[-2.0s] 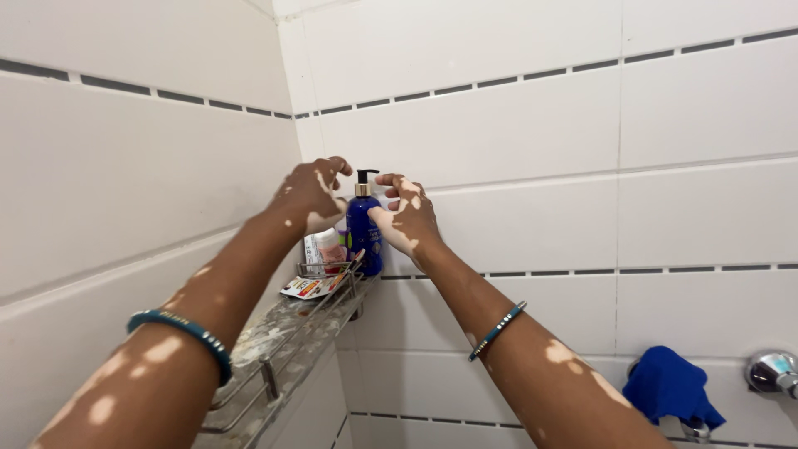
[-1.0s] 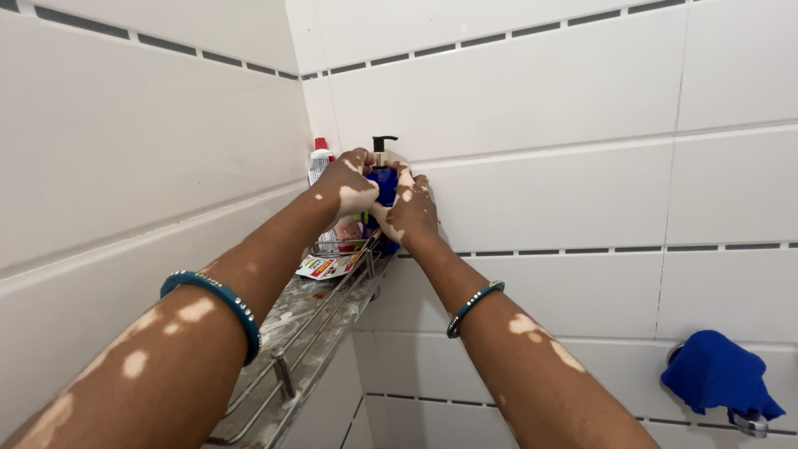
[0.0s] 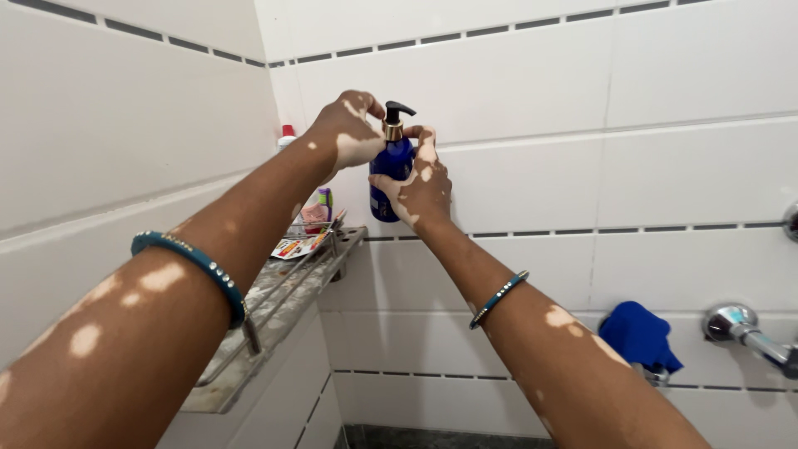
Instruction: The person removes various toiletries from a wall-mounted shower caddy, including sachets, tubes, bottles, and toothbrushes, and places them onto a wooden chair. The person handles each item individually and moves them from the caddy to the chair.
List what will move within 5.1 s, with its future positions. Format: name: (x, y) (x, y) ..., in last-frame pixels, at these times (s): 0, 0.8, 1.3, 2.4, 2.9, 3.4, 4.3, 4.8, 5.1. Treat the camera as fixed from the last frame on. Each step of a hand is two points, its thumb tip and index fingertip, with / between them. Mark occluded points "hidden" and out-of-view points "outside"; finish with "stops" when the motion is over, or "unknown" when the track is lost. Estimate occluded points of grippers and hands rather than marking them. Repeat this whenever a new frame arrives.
blue pump bottle: (390, 170) (571, 173) (756, 203) outside outside outside outside outside outside
left hand: (397, 145)/(378, 121) (571, 148)/(560, 115) (730, 207)/(705, 170) outside outside outside outside outside outside
right hand: (373, 179)/(408, 137) (538, 185)/(588, 130) (711, 211)/(781, 166) outside outside outside outside outside outside

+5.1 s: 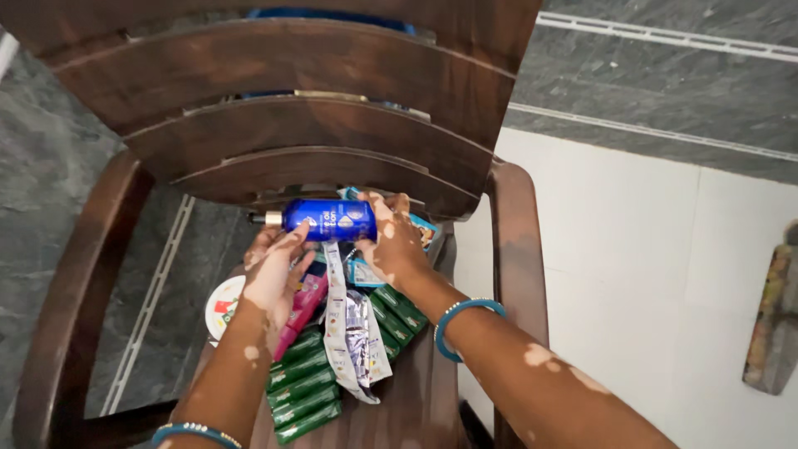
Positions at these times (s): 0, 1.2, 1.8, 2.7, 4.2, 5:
left hand: (305, 231)/(292, 227) (314, 239)/(308, 227) (213, 263)/(216, 246) unknown
right hand: (360, 242)/(369, 193) (367, 223)/(363, 191) (270, 237)/(252, 219) unknown

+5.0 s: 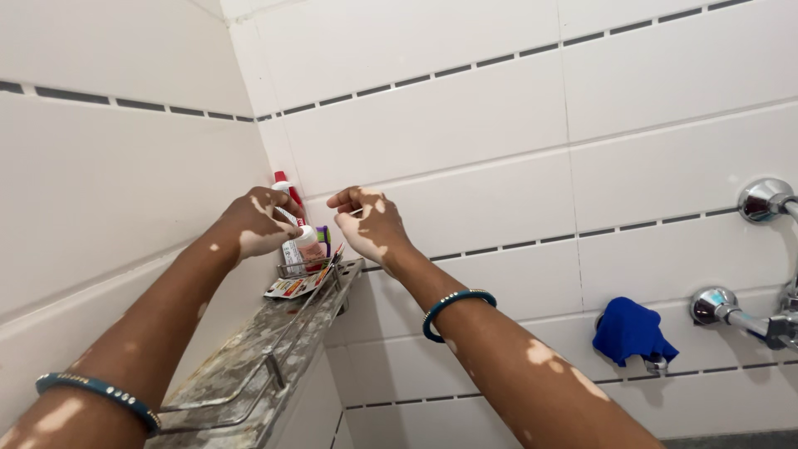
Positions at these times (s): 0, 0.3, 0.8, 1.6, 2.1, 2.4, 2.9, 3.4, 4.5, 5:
pink and white face wash tube: (309, 249) (309, 249) (309, 249) (301, 228) (287, 186) (314, 164) (426, 152) (608, 190) outside outside
left hand: (301, 233)/(298, 220) (301, 234)/(303, 217) (286, 224)/(293, 208) (292, 225)/(285, 216) (309, 195)/(289, 187) (329, 180)/(316, 158) (414, 149)/(423, 143) (576, 193)/(586, 175) outside outside
right hand: (339, 215)/(333, 209) (320, 228)/(325, 217) (314, 223)/(315, 208) (302, 219)/(295, 206) (284, 176)/(280, 148) (324, 165)/(333, 161) (441, 127)/(424, 160) (630, 203)/(614, 196) outside outside

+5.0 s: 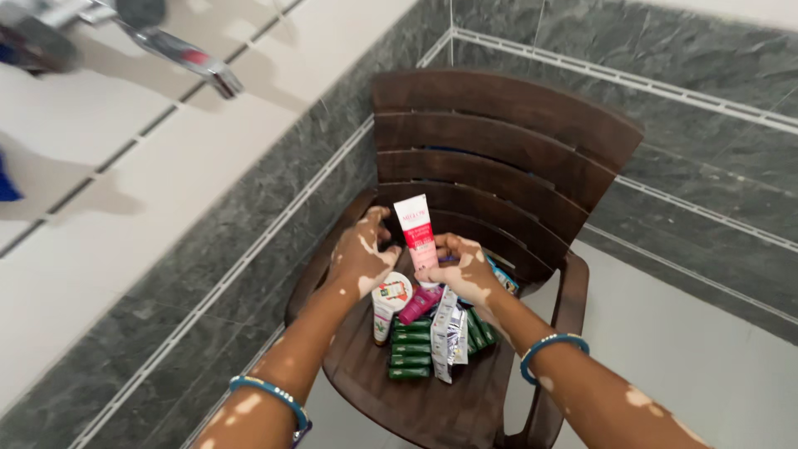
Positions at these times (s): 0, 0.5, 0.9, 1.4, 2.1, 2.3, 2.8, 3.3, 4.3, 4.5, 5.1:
pink and white face wash tube: (419, 237) (437, 276) (435, 286) (436, 288) hidden hidden hidden hidden hidden hidden hidden
left hand: (397, 249)/(386, 213) (426, 297)/(427, 280) (434, 310)/(429, 289) (433, 315)/(431, 300) (375, 249)/(382, 236) (343, 222)/(355, 206) (154, 153)/(173, 125) unknown
right hand: (420, 276)/(422, 249) (436, 304)/(442, 283) (429, 308)/(443, 292) (431, 309)/(455, 291) (398, 259)/(403, 250) (375, 235)/(377, 223) (242, 170)/(246, 145) unknown

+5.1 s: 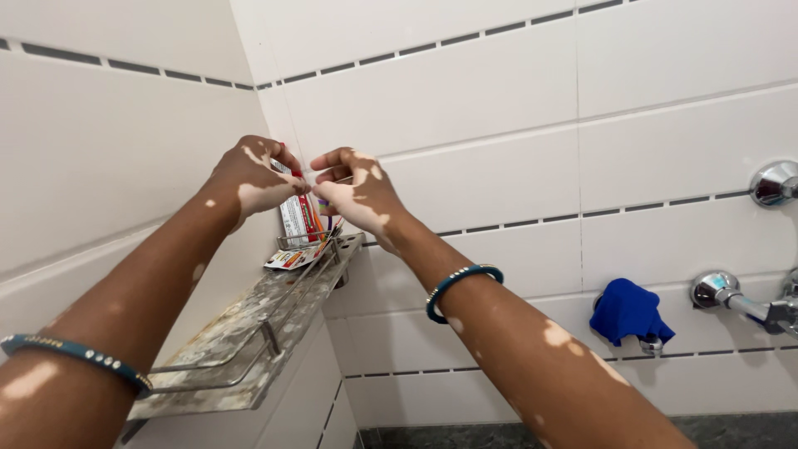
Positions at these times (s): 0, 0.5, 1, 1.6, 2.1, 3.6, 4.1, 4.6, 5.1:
red and white toothpaste tube: (297, 210) (285, 191) (283, 181) (289, 183) (286, 177) (447, 120) (684, 162) outside outside
left hand: (307, 189)/(292, 178) (288, 193)/(285, 191) (287, 190)/(282, 193) (283, 183)/(277, 190) (273, 182)/(266, 173) (417, 122)/(405, 80) (654, 138)/(632, 114) outside outside
right hand: (314, 184)/(314, 168) (299, 199)/(305, 175) (287, 205)/(302, 191) (296, 206)/(313, 186) (293, 202)/(312, 183) (443, 138)/(458, 98) (659, 183)/(670, 134) outside outside

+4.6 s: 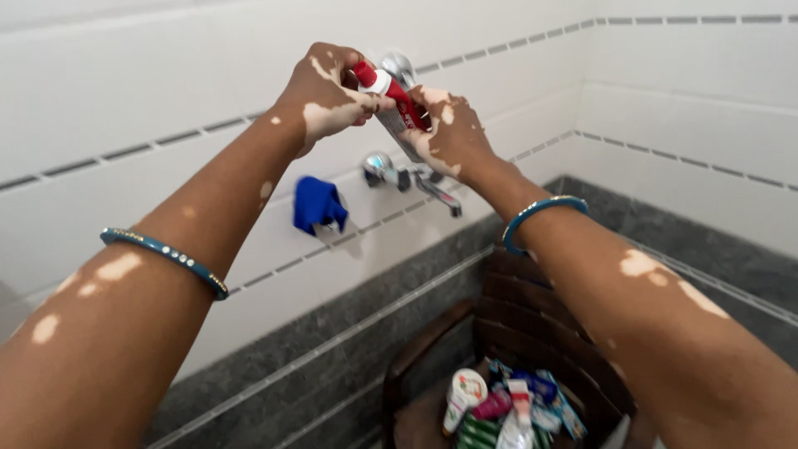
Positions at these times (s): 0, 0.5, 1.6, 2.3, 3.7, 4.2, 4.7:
red and white toothpaste tube: (395, 109) (466, 228) (482, 376) (492, 407) (488, 381) stops
left hand: (391, 104)/(374, 94) (464, 223)/(446, 213) (466, 363)/(461, 364) (470, 405)/(464, 399) (462, 384)/(463, 383) (455, 335)/(456, 333) (420, 253)/(425, 253)
right hand: (405, 132)/(407, 99) (471, 246)/(479, 228) (515, 397)/(515, 393) (523, 418)/(522, 409) (521, 394)/(514, 384) (496, 330)/(491, 325) (459, 238)/(450, 232)

